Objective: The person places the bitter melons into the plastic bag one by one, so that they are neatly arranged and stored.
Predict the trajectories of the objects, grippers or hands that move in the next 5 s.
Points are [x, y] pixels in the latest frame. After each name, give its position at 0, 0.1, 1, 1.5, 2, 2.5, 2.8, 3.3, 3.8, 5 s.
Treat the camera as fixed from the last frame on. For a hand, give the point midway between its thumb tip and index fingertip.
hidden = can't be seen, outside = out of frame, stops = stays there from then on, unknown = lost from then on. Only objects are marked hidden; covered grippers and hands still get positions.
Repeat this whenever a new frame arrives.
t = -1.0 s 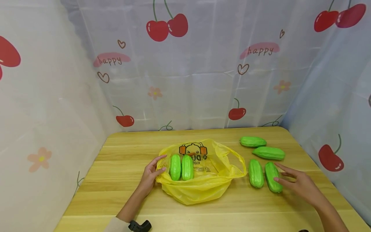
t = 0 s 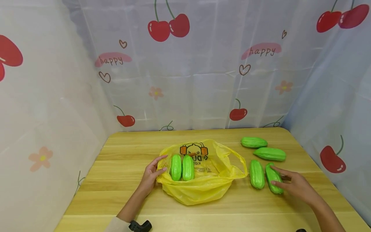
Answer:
green bitter melon: [274, 179] [274, 178] [277, 175] [272, 170] [268, 167] [263, 162] [258, 161] [248, 154] [235, 151] [211, 157]
right hand: [271, 174] [271, 174] [276, 170] [272, 166] [267, 163] [263, 159] [258, 156] [247, 152] [237, 150] [211, 155]

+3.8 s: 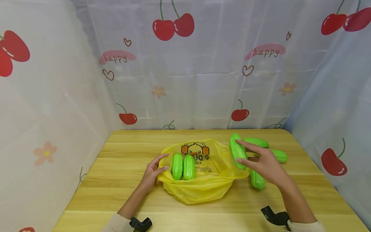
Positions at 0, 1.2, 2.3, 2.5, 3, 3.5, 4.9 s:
green bitter melon: [238, 151] [213, 157] [202, 158] [202, 158] [203, 160] [202, 162] [201, 166]
right hand: [238, 150] [213, 155] [202, 156] [201, 156] [201, 157] [201, 160] [201, 164]

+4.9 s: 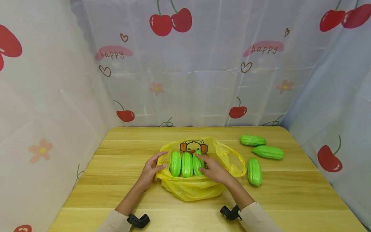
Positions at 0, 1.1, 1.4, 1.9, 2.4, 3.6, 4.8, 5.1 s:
right hand: [198, 161] [198, 160] [199, 157] [206, 150] [212, 144] [264, 136] [273, 144] [271, 147]

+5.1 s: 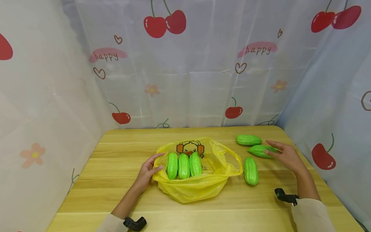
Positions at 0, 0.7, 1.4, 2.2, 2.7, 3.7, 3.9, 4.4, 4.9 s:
right hand: [267, 146] [267, 148] [269, 148] [262, 151] [260, 152] [263, 152] [264, 150] [263, 145] [263, 143]

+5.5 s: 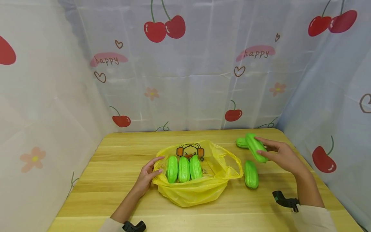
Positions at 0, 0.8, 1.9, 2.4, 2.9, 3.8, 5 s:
green bitter melon: [256, 148] [252, 147] [241, 149] [235, 151] [223, 155] [205, 159] [206, 161]
right hand: [257, 145] [254, 144] [243, 146] [236, 150] [223, 154] [203, 157] [204, 160]

